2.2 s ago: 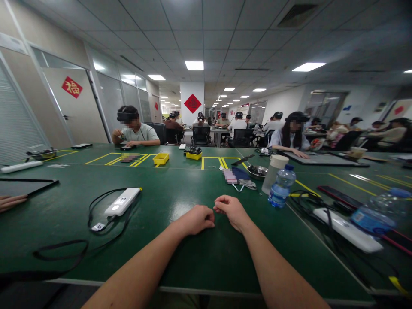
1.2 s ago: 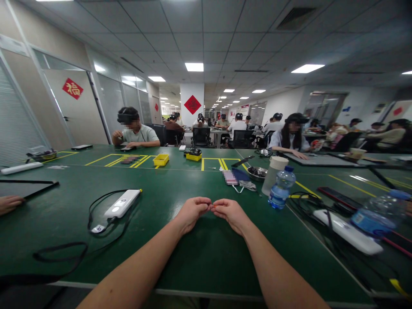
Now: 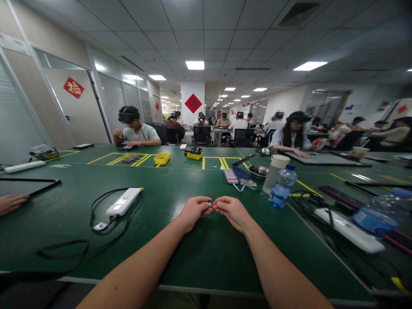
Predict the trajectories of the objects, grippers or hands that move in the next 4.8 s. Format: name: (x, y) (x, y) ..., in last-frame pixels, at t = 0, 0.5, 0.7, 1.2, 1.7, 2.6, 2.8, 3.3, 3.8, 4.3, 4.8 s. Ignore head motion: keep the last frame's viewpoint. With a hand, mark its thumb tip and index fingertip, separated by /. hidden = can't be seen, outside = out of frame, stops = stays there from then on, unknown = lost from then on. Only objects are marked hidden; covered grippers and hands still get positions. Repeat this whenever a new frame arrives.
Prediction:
left hand: (212, 205)/(213, 200) (210, 206)/(211, 202) (202, 194)/(209, 202) (211, 207)/(211, 203) (203, 195)/(210, 201) (208, 202)/(210, 203) (209, 207)/(211, 203) stops
right hand: (218, 204)/(217, 202) (216, 204)/(216, 205) (225, 194)/(217, 204) (216, 208)/(215, 205) (224, 195)/(217, 204) (225, 195)/(216, 205) (217, 207)/(216, 205) (219, 202)/(216, 206) (215, 209)/(215, 206) (218, 204)/(216, 206) (219, 200)/(217, 206)

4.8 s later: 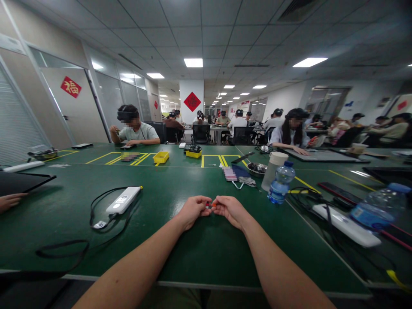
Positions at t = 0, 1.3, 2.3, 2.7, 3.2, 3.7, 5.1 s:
small silver metal connector: (209, 206) (208, 206) (210, 199) stops
right hand: (218, 197)/(215, 203) (219, 194)/(215, 203) (216, 201)/(214, 195) (216, 202)/(214, 195) (216, 203)/(214, 195) (216, 202)/(214, 194) (216, 201)/(213, 199)

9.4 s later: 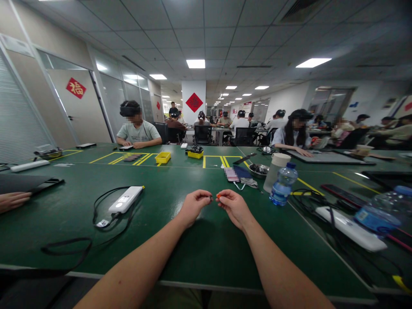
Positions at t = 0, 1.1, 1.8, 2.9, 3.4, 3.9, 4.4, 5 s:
small orange plastic piece: (218, 198) (214, 202) (213, 233) stops
left hand: (211, 200)/(211, 195) (212, 202)/(215, 198) (214, 204)/(216, 200) (213, 215)/(217, 214) (210, 205)/(209, 203) (209, 201)/(209, 201) (211, 206)/(211, 199) (200, 193)/(200, 192)
right hand: (222, 199)/(222, 195) (216, 204)/(216, 201) (211, 207)/(208, 204) (217, 202)/(215, 198) (213, 205)/(212, 201) (214, 204)/(211, 200) (214, 204)/(211, 193) (216, 201)/(215, 188)

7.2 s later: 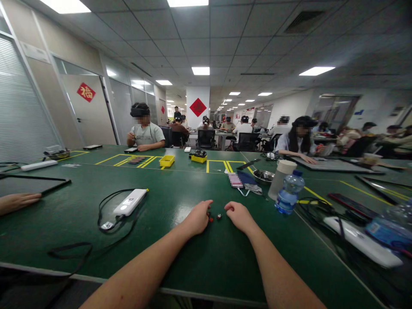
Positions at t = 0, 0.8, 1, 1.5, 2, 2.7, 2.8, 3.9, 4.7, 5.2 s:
small silver metal connector: (219, 216) hidden hidden hidden (208, 209) (209, 209) stops
small orange plastic piece: (211, 220) (215, 221) (216, 221) hidden hidden (217, 210) (217, 210) (218, 208) (216, 209) (217, 212)
left hand: (206, 216)/(213, 202) (213, 223)/(213, 217) (210, 221)/(211, 217) (209, 213)/(213, 208) (210, 210)/(212, 205) (210, 211)/(212, 206) (210, 211)/(212, 206) (212, 212)/(214, 205) (209, 211)/(212, 205) (212, 216)/(214, 207)
right hand: (230, 213)/(225, 211) (217, 228)/(219, 225) (217, 225)/(216, 220) (215, 223)/(214, 221) (218, 211)/(217, 208) (223, 205)/(219, 206) (223, 207)/(219, 206) (221, 209)/(218, 206) (223, 205)/(218, 207) (219, 213)/(218, 208)

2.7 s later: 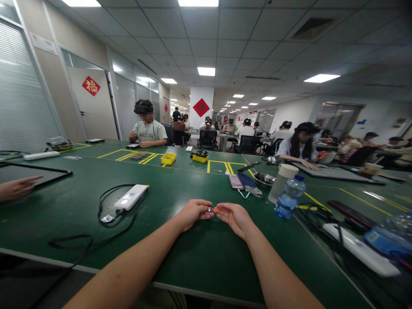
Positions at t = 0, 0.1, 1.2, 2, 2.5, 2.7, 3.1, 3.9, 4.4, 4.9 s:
right hand: (224, 205)/(219, 206) (224, 206)/(219, 206) (222, 209)/(218, 206) (223, 205)/(218, 207) (219, 212)/(218, 208) (219, 210)/(218, 208) (223, 205)/(219, 207) (221, 206)/(218, 208) (221, 210)/(217, 208) (220, 212)/(217, 209)

